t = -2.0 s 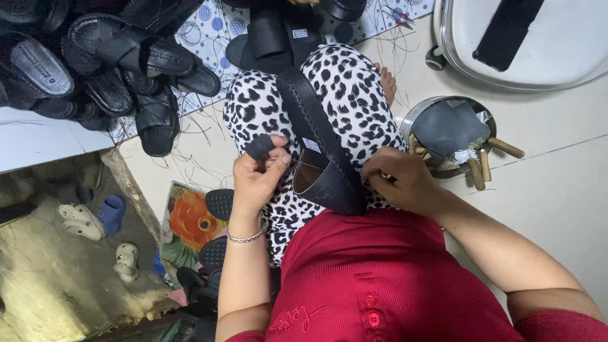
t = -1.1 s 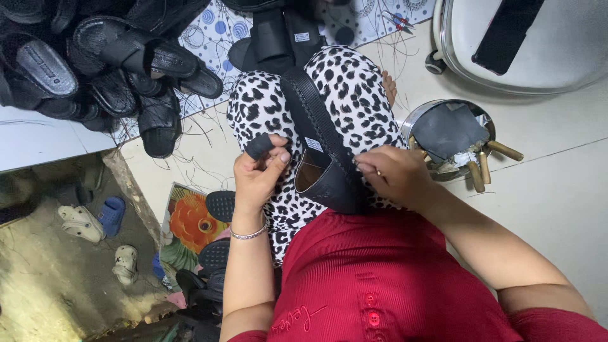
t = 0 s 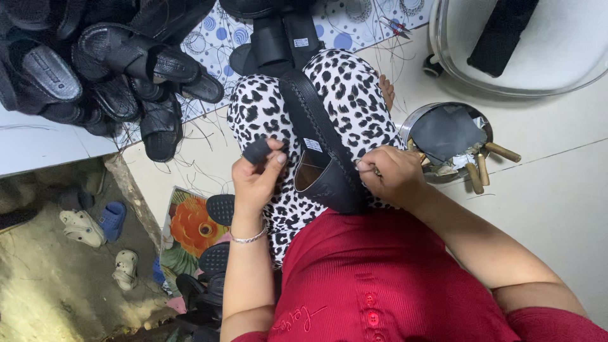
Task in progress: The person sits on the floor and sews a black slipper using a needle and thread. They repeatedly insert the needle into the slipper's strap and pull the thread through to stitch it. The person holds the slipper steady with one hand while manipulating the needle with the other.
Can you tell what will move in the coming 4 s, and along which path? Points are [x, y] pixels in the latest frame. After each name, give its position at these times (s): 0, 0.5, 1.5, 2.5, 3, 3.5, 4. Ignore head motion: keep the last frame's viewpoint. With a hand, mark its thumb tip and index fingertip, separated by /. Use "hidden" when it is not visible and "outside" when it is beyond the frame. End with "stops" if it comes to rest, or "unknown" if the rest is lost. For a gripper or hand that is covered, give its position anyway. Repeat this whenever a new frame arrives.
wooden-handled sewing awl: [376, 172] [534, 92] hidden hidden [355, 169] [400, 159] [399, 167]
left hand: [284, 156]/[279, 145] [259, 182]/[255, 165] [197, 138]/[217, 161] [349, 196]/[311, 150] [286, 204]/[287, 200] [317, 175]/[316, 164] [243, 157]/[233, 141]
right hand: [360, 158]/[364, 165] [520, 86]/[526, 79] [372, 146]/[390, 147] [352, 175]/[349, 164] [356, 177]/[347, 156] [436, 174]/[403, 163] [372, 178]/[370, 173]

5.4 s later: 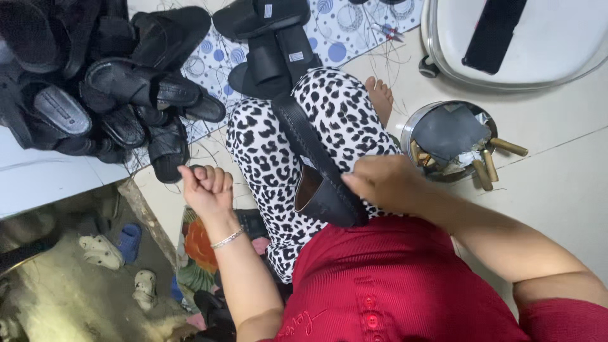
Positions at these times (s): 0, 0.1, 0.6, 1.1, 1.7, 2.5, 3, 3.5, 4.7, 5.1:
wooden-handled sewing awl: hidden hidden [374, 182] [351, 185] [365, 178] [359, 180] [355, 181] [380, 186] [384, 178] [378, 181]
left hand: [179, 169]/[201, 182] [200, 164]/[210, 173] [331, 214]/[313, 211] [304, 210]/[283, 219] [324, 193]/[324, 184] [290, 240]/[289, 236] [325, 190]/[325, 185] [270, 179]/[262, 166] [267, 189]/[265, 178] [238, 189]/[239, 187]
right hand: [348, 174]/[367, 186] [365, 159]/[372, 160] [377, 189]/[357, 182] [348, 191]/[359, 184] [376, 186]/[377, 178] [361, 197]/[359, 193] [365, 184]/[371, 187] [367, 190]/[371, 186] [388, 194]/[392, 192] [365, 157]/[356, 153]

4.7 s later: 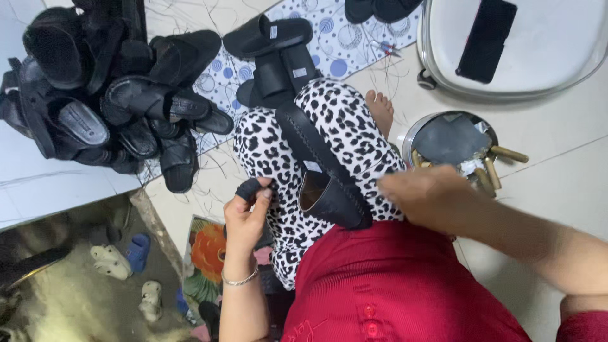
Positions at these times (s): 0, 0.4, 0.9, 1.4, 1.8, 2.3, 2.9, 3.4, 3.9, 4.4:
wooden-handled sewing awl: [382, 181] [376, 183] [367, 187] [358, 192] [414, 125] [349, 180] [350, 181] [351, 182] [408, 166] [389, 187]
left hand: [270, 193]/[269, 182] [244, 193]/[245, 192] [308, 195]/[294, 204] [214, 179]/[229, 191] [231, 174]/[227, 171] [352, 222]/[308, 164] [350, 203]/[307, 163] [310, 195]/[313, 194] [293, 182]/[280, 157] [303, 188]/[304, 171]
right hand: [386, 196]/[390, 194] [364, 162]/[356, 158] [376, 168]/[379, 166] [325, 201]/[346, 202] [390, 129]/[396, 111] [370, 182]/[348, 177] [341, 185]/[341, 176] [348, 187]/[339, 167] [396, 176]/[376, 161] [363, 196]/[365, 197]

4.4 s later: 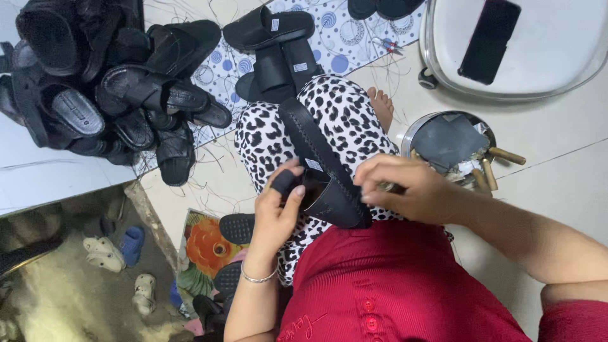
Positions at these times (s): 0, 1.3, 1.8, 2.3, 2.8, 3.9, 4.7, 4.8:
wooden-handled sewing awl: [388, 188] [359, 189] [358, 185] [357, 182] [347, 181] hidden [363, 190] [363, 193]
left hand: [301, 187]/[302, 170] [167, 145]/[178, 124] [211, 170]/[200, 175] [337, 210]/[315, 217] [304, 205]/[303, 205] [296, 199]/[292, 190] [157, 165]/[184, 170] [160, 164]/[185, 174]
right hand: [362, 196]/[363, 197] [349, 185]/[368, 195] [389, 157]/[384, 144] [364, 187]/[360, 185] [345, 187]/[358, 180] [368, 161]/[378, 172] [351, 186]/[376, 189] [343, 192]/[375, 195]

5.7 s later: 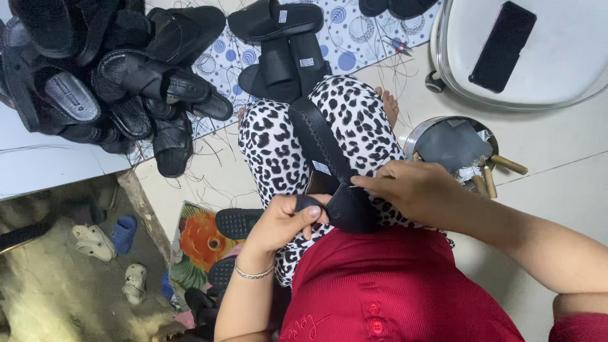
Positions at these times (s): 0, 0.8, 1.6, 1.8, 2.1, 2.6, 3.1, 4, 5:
wooden-handled sewing awl: [360, 185] [345, 183] [348, 184] [351, 182] [422, 165] [373, 196] [371, 182] [381, 189] [374, 181]
left hand: [319, 210]/[324, 219] [323, 213]/[323, 191] [319, 193]/[321, 193] [336, 195]/[336, 177] [294, 181]/[284, 158] [307, 194]/[313, 183] [311, 194]/[301, 198] [157, 147]/[182, 157] [331, 220]/[338, 218]
right hand: [375, 186]/[355, 177] [353, 182]/[352, 178] [354, 186]/[352, 177] [367, 186]/[356, 176] [403, 184]/[386, 150] [383, 187]/[390, 192] [381, 174]/[378, 175] [362, 184]/[388, 195] [378, 184]/[364, 181]

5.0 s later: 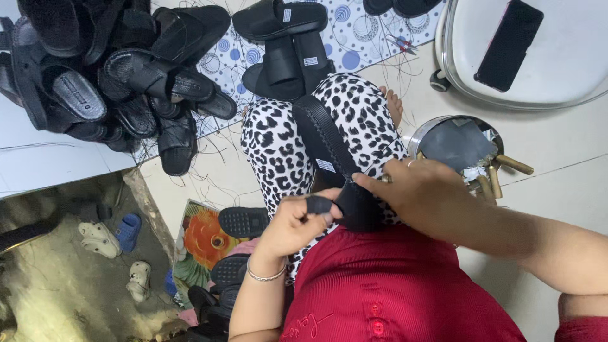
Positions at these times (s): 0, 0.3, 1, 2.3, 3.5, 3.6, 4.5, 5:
wooden-handled sewing awl: [376, 180] [370, 180] [357, 180] hidden hidden hidden [368, 177] hidden
left hand: [333, 218]/[340, 216] [336, 220]/[344, 211] [325, 210]/[325, 201] [311, 194]/[325, 177] [181, 154]/[199, 178] [190, 152]/[205, 173] [336, 215]/[340, 216] [354, 222]/[355, 212]
right hand: [381, 183]/[367, 179] [355, 183]/[353, 184] [356, 186]/[365, 177] [360, 191]/[357, 165] [347, 184]/[373, 198] [360, 174]/[384, 188] [387, 182]/[360, 173] [356, 185]/[351, 176]

